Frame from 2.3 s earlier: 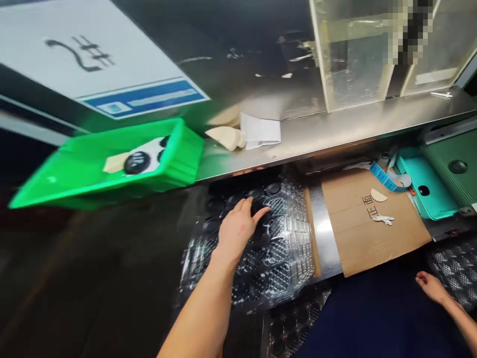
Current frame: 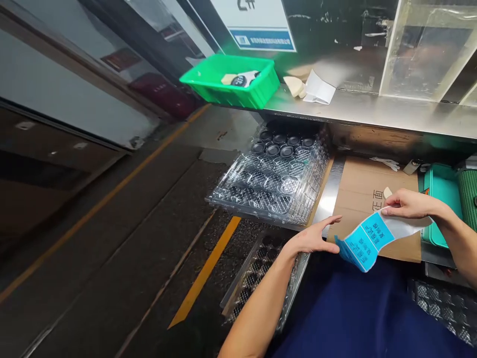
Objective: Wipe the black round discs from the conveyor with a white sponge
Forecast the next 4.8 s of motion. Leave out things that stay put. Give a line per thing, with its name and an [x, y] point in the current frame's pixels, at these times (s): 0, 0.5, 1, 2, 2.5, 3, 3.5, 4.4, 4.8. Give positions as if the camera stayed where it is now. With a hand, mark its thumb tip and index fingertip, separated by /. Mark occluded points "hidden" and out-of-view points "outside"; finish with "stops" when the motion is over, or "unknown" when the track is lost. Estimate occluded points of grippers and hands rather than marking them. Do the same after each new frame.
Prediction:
strip of blue labels on white backing: [379, 233] [369, 233] [370, 219] [359, 207] [365, 228] [379, 227] [370, 213] [426, 100] [417, 103]
single blue label: hidden hidden hidden hidden hidden [364, 210] [351, 195] [306, 187] [312, 214]
left hand: [340, 254]/[343, 218] [353, 230]/[354, 226] [352, 211]/[340, 191] [348, 207]/[348, 201] [360, 212]/[361, 196] [366, 206]/[361, 207] [352, 190]/[347, 192] [302, 182]/[298, 186] [310, 210]/[308, 211]
right hand: [382, 213]/[394, 218] [371, 220]/[363, 207] [357, 201]/[358, 203] [365, 206]/[363, 206] [364, 204]/[372, 211] [372, 212]/[378, 220] [386, 219]/[392, 224] [439, 94]/[452, 94] [441, 97]/[443, 101]

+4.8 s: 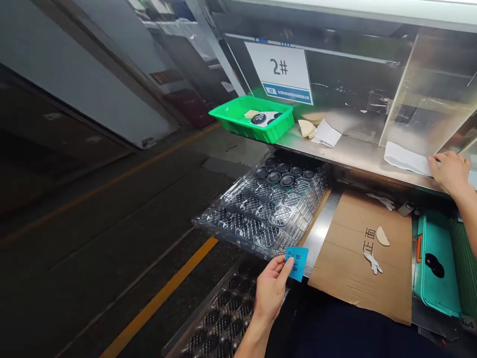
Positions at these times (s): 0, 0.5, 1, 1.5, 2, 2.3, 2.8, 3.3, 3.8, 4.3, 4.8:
strip of blue labels on white backing: [410, 159] [398, 155] [398, 155] hidden hidden hidden hidden hidden hidden hidden hidden
single blue label: [296, 263] [290, 273] [198, 281] [250, 276] [228, 320] outside hidden hidden hidden hidden outside
white printed label sheet: [326, 133] [327, 134] [313, 171] [297, 266] [286, 300] outside hidden hidden hidden hidden outside
left hand: [295, 258]/[294, 256] [284, 267]/[291, 267] [187, 280]/[198, 275] [243, 278]/[250, 275] [217, 322]/[233, 312] unknown
right hand: [430, 160]/[433, 162] [323, 144]/[335, 136] [282, 179]/[289, 177] [272, 265]/[273, 256] [257, 299]/[256, 291] outside unknown

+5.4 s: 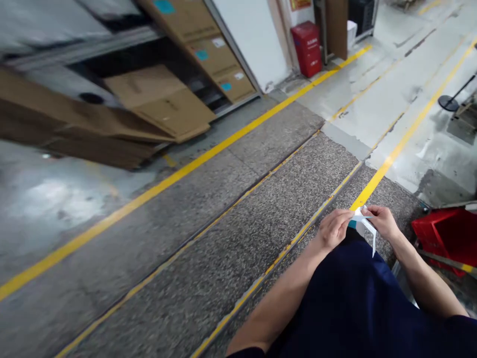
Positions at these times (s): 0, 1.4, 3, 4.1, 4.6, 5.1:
single blue label: [355, 222] outside hidden [39, 9] [23, 26] [19, 27]
white printed label sheet: [366, 226] outside hidden outside [15, 15] [15, 22]
open brown cardboard box: [160, 101] [160, 101] [99, 57] [103, 65] [99, 58] [99, 58]
left hand: [350, 220]/[356, 216] outside [91, 30]/[98, 35] outside outside outside/[1, 24]
right hand: [361, 211]/[360, 217] outside unknown

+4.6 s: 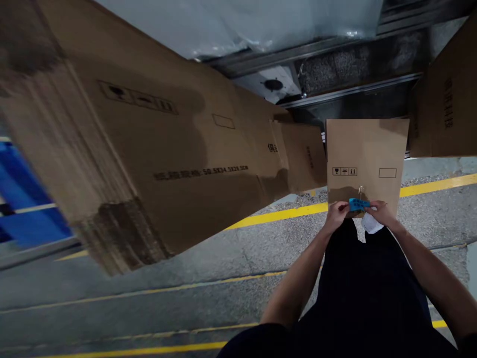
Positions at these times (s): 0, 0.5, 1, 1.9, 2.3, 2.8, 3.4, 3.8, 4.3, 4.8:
single blue label: [359, 205] [345, 173] [343, 177] [346, 175] [341, 173] [346, 173] [348, 195] stops
white printed label sheet: [372, 223] [353, 190] [350, 191] [367, 205] [376, 211] [365, 211] [408, 238] [414, 265] [435, 289] [452, 322]
left hand: [353, 205]/[349, 204] [333, 171]/[334, 172] [333, 172]/[331, 176] [339, 179]/[346, 174] [343, 177]/[345, 164] [353, 175]/[340, 161] [393, 245]/[393, 243] [411, 263]/[404, 246] [440, 299]/[429, 271] [474, 317]/[456, 295]
right hand: [366, 208]/[367, 209] [348, 175]/[352, 179] [343, 174]/[349, 176] unknown

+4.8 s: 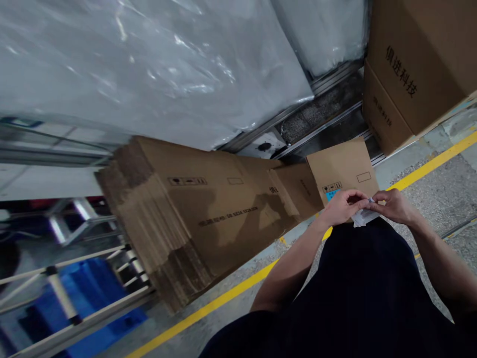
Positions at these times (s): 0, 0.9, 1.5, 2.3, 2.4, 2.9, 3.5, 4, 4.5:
white printed label sheet: [365, 213] [377, 222] [392, 217] [377, 196] [378, 193] [376, 189] [378, 191] [379, 192] [384, 196]
small white sticker: hidden hidden [363, 205] [364, 190] [364, 187] [364, 180] [364, 180] [363, 180] [370, 183]
left hand: [369, 203]/[368, 201] [373, 200]/[372, 200] [368, 197]/[367, 195] [361, 188]/[358, 184] [359, 186]/[358, 185] [361, 182]/[357, 182] [363, 182]/[358, 184] [360, 184]/[356, 187] [336, 168]/[324, 153]
right hand: [365, 205]/[374, 211] [376, 211]/[386, 219] [395, 212]/[391, 207] [370, 186]/[371, 188] [370, 183]/[371, 184] [370, 177]/[371, 179] [369, 173]/[378, 176] [366, 178]/[375, 179] [375, 186]/[379, 184]

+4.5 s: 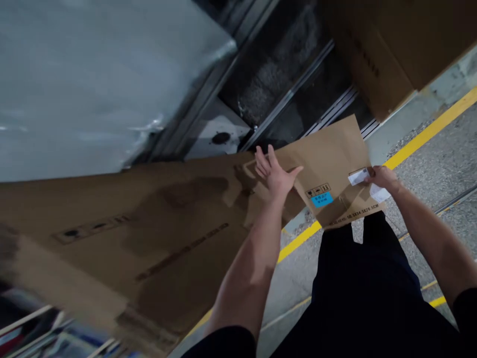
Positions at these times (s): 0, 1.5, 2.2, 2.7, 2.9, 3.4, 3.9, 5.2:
white printed label sheet: [379, 193] [413, 330] outside outside outside outside outside outside
open brown cardboard box: [332, 171] [357, 175] outside hidden hidden hidden hidden hidden
left hand: [302, 169]/[276, 148] [367, 220]/[362, 204] outside outside outside outside outside outside
right hand: [366, 180]/[372, 175] [442, 337]/[423, 318] outside outside outside outside outside outside

